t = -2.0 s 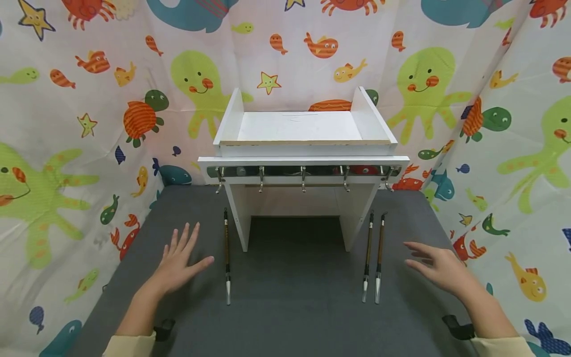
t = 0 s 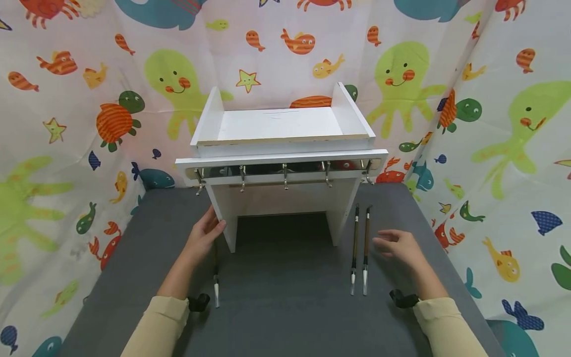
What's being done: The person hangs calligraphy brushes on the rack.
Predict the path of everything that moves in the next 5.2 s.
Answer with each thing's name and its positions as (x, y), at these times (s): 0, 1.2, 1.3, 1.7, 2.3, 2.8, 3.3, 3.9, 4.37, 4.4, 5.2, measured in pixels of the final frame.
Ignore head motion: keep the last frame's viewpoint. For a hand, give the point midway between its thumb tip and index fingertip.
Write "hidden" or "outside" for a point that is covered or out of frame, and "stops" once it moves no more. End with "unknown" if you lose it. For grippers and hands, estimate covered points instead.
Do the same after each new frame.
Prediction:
thick brown calligraphy brush: (366, 250) (368, 251) (370, 251) (373, 250) (377, 238) (383, 235) (385, 231) (386, 227) (374, 230) (373, 230) (352, 236)
right hand: (376, 235) (369, 239) (370, 239) (374, 237) (379, 224) (383, 222) (383, 222) (382, 221) (371, 224) (370, 224) (350, 234)

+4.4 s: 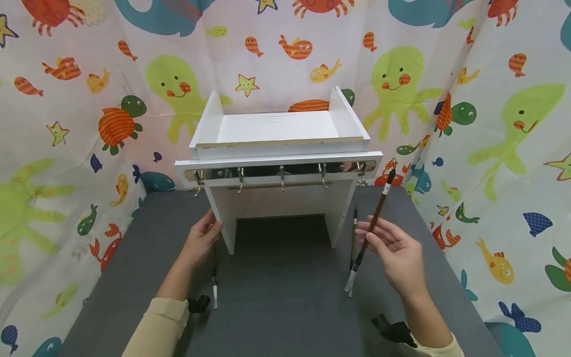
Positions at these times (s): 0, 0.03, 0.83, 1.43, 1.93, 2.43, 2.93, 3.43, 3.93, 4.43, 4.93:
thick brown calligraphy brush: (370, 230) (370, 230) (348, 236) (330, 246) (327, 252) (324, 251) (323, 251) (321, 247) (320, 231) (317, 224) (317, 224)
right hand: (368, 225) (366, 225) (346, 234) (328, 244) (323, 247) (321, 245) (322, 245) (320, 241) (317, 231) (324, 226) (349, 223)

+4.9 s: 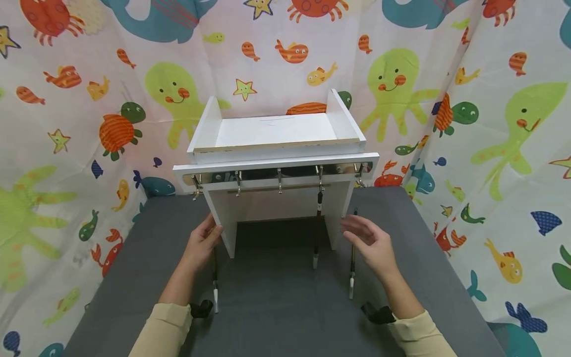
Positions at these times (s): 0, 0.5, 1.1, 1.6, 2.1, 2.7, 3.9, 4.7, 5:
slim brown calligraphy brush: (353, 254) (353, 254) (353, 254) (353, 254) (358, 254) (359, 256) (353, 232) (357, 237) (344, 243)
right hand: (348, 225) (356, 223) (361, 229) (360, 232) (357, 236) (359, 239) (364, 219) (369, 228) (357, 233)

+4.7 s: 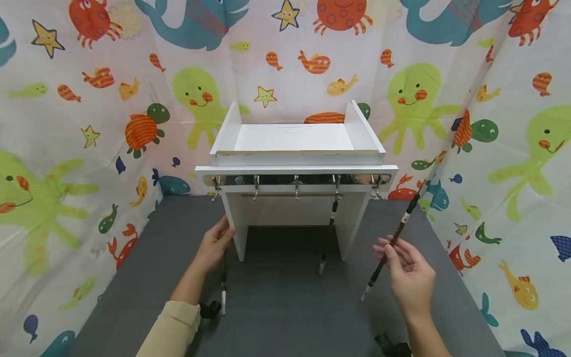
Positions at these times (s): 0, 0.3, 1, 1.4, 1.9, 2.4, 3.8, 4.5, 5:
slim brown calligraphy brush: (391, 246) (377, 249) (343, 254) (324, 259) (307, 261) (306, 260) (290, 235) stops
left hand: (236, 218) (237, 218) (237, 218) (237, 219) (236, 218) (236, 219) (234, 218) (232, 221) (219, 226)
right hand: (385, 239) (373, 243) (338, 252) (321, 256) (304, 258) (302, 254) (337, 243) (359, 214) (359, 214)

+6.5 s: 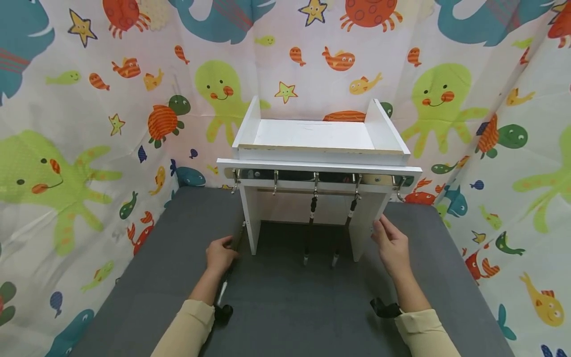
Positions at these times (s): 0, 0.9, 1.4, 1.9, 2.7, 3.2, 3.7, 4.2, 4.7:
brown calligraphy brush: (232, 261) (231, 242) (227, 240) (229, 238) (221, 230) (235, 235) (261, 249) (268, 257) (269, 256)
left hand: (237, 244) (236, 238) (231, 232) (234, 232) (229, 230) (244, 239) (265, 253) (274, 257) (274, 255)

